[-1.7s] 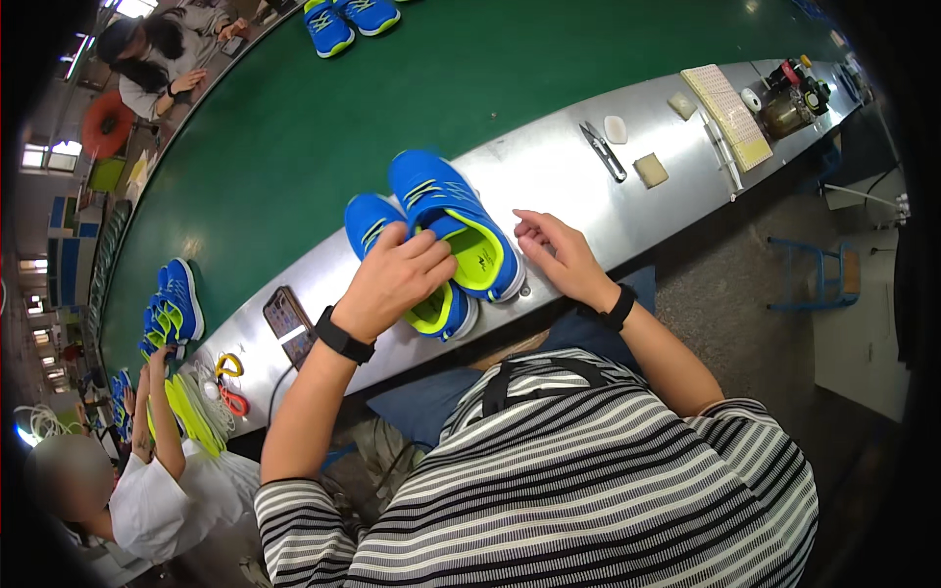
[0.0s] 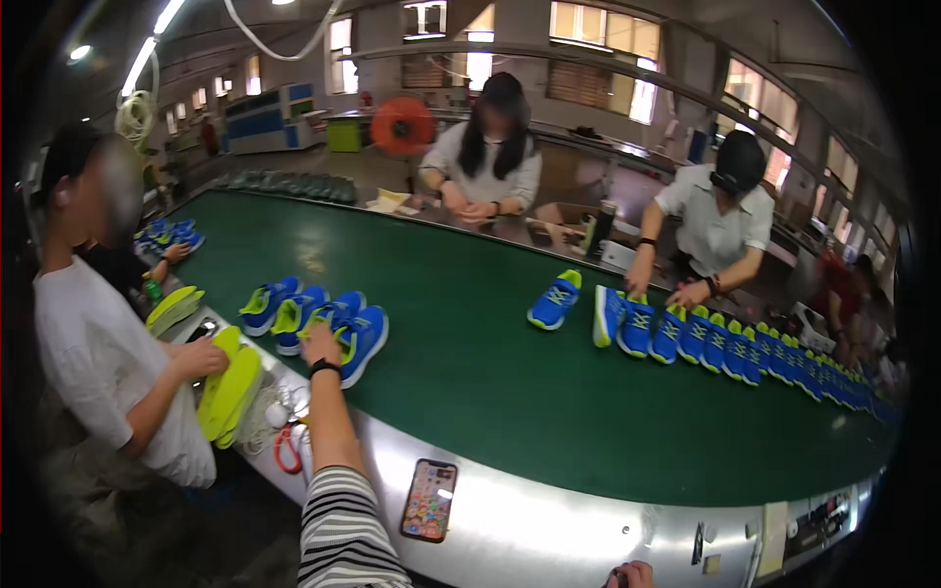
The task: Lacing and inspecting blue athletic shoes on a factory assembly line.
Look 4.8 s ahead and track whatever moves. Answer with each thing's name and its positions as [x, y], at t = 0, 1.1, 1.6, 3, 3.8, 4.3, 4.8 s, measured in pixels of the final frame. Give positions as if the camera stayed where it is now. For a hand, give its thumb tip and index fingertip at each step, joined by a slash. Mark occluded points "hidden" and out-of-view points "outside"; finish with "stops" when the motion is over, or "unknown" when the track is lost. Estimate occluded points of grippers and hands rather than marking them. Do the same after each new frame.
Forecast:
blue athletic shoe with lime lining: [332, 320] [517, 526] [499, 516] [501, 520] [499, 467] [562, 282] [615, 299]
blue athletic shoe with lime lining: [363, 344] [577, 562] [573, 548] [570, 532] [523, 543] [525, 267] [606, 300]
left hand: [357, 338]/[348, 323] [539, 576]/[528, 538] [519, 571]/[519, 543] [528, 581]/[525, 543] [561, 540]/[562, 524] [563, 187]/[546, 181] [534, 572]/[537, 562]
right hand: [619, 579]/[626, 570] outside/[633, 559] [609, 581]/[603, 560] [610, 567]/[627, 541] [611, 582]/[621, 568] [603, 580]/[611, 570] [605, 582]/[612, 572]

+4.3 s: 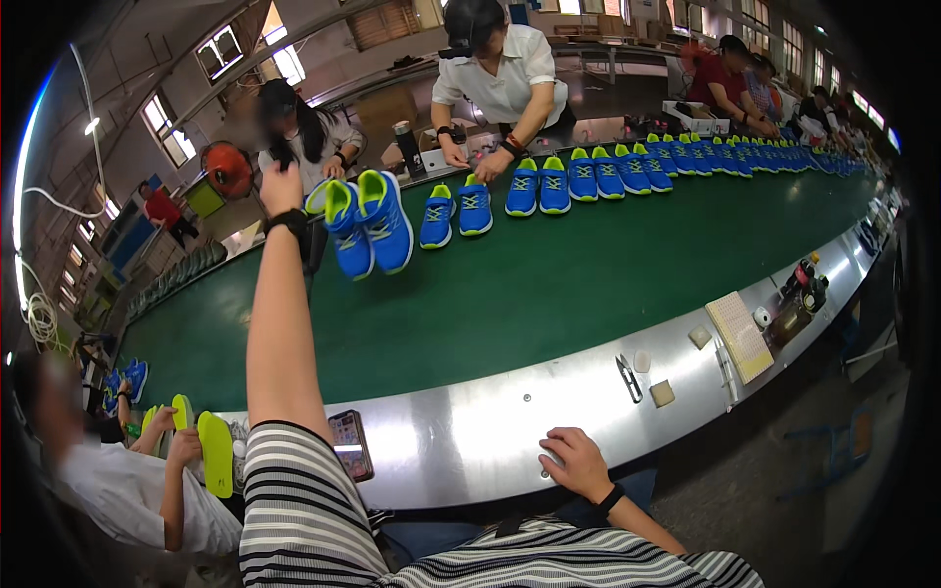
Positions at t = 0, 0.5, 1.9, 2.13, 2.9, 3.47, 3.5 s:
blue athletic shoe with lime lining: [385, 220] [493, 194] stops
blue athletic shoe with lime lining: [347, 229] [406, 217] stops
left hand: [309, 163]/[299, 166] [468, 473]/[469, 464] [468, 464]/[465, 451] [474, 460]/[469, 449] [475, 568]/[489, 542] [448, 584]/[457, 563] [449, 580]/[458, 563]
right hand: [549, 457]/[551, 445] [550, 458]/[552, 447] [544, 455]/[557, 425] [550, 452]/[561, 424] [588, 555]/[567, 530] [609, 565]/[589, 537] [606, 562]/[588, 536]

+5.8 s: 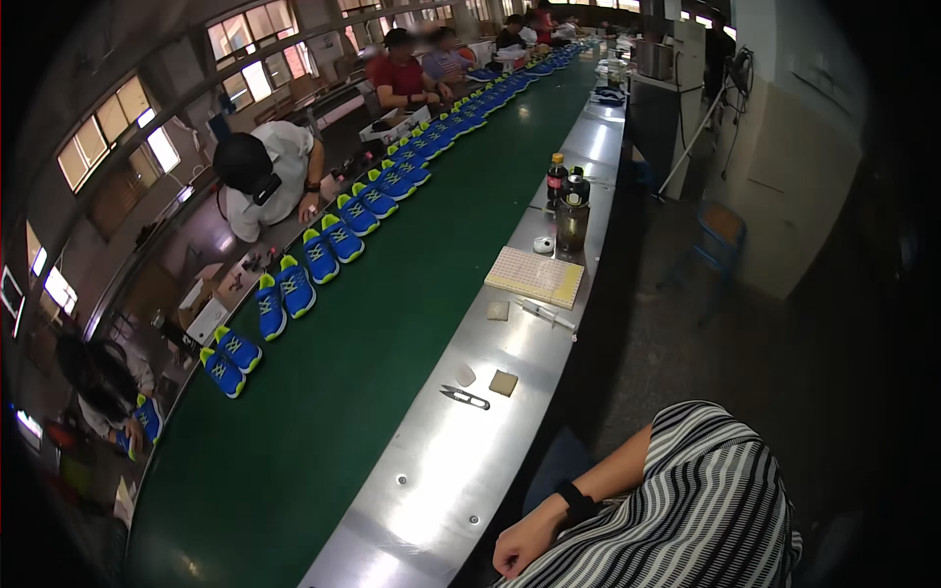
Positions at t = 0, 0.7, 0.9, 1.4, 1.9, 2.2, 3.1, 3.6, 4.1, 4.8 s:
left hand: outside outside [417, 584]/[406, 577] [439, 558]/[426, 553] stops
right hand: [510, 582]/[518, 574] [460, 561]/[459, 546] [448, 556]/[439, 539] [470, 540]/[451, 526] [470, 537]/[453, 524] [468, 537]/[452, 523] [466, 542]/[448, 527] [466, 544]/[448, 528] [466, 544]/[449, 528] outside/[378, 583]

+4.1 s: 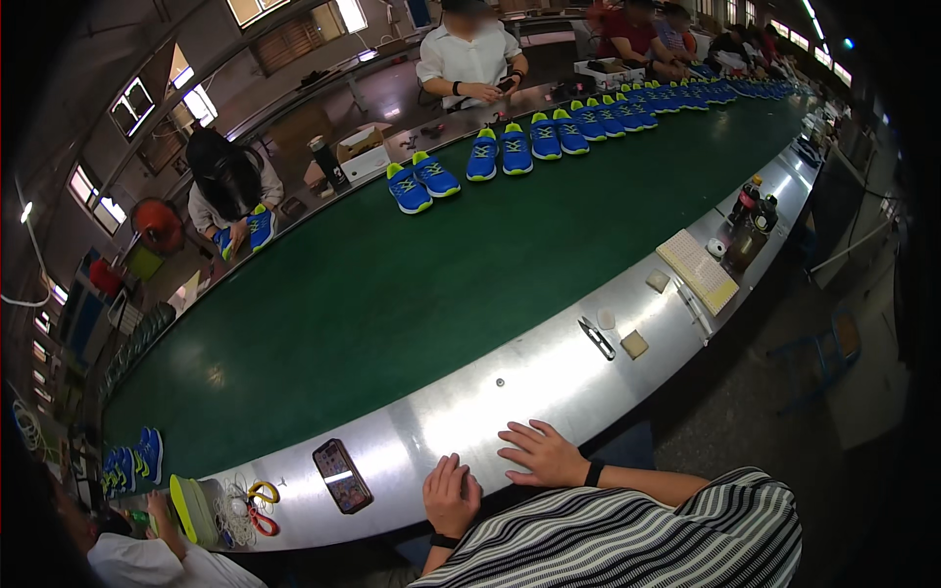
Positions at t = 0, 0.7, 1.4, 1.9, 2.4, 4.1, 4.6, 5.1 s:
left hand: [469, 479]/[465, 469] [442, 379]/[445, 367] [436, 397]/[445, 396] [480, 470]/[477, 474] [482, 473]/[480, 476] unknown
right hand: [510, 476]/[505, 452] [432, 507]/[420, 469] [462, 488]/[453, 466] [512, 458]/[511, 436] unknown

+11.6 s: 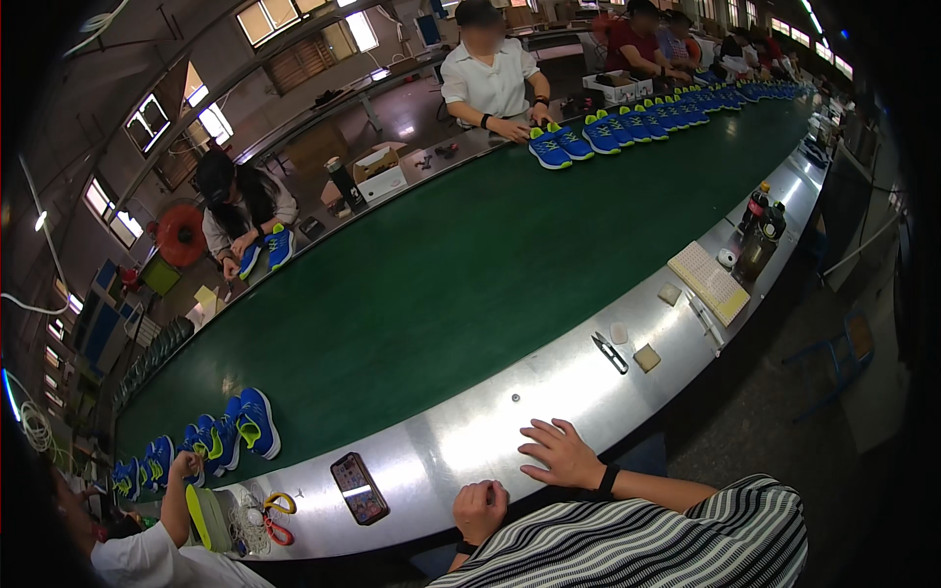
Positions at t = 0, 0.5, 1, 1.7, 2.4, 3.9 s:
blue athletic shoe with lime lining: [228, 435] [228, 435] [228, 435] [228, 435] [228, 435] [476, 445]
blue athletic shoe with lime lining: [259, 423] [259, 423] [259, 423] [259, 423] [261, 417] [504, 414]
left hand: [495, 484]/[493, 488] [495, 484]/[493, 488] [494, 484]/[492, 489] [502, 478]/[498, 483] [292, 409]/[262, 408] [477, 479]/[441, 456]

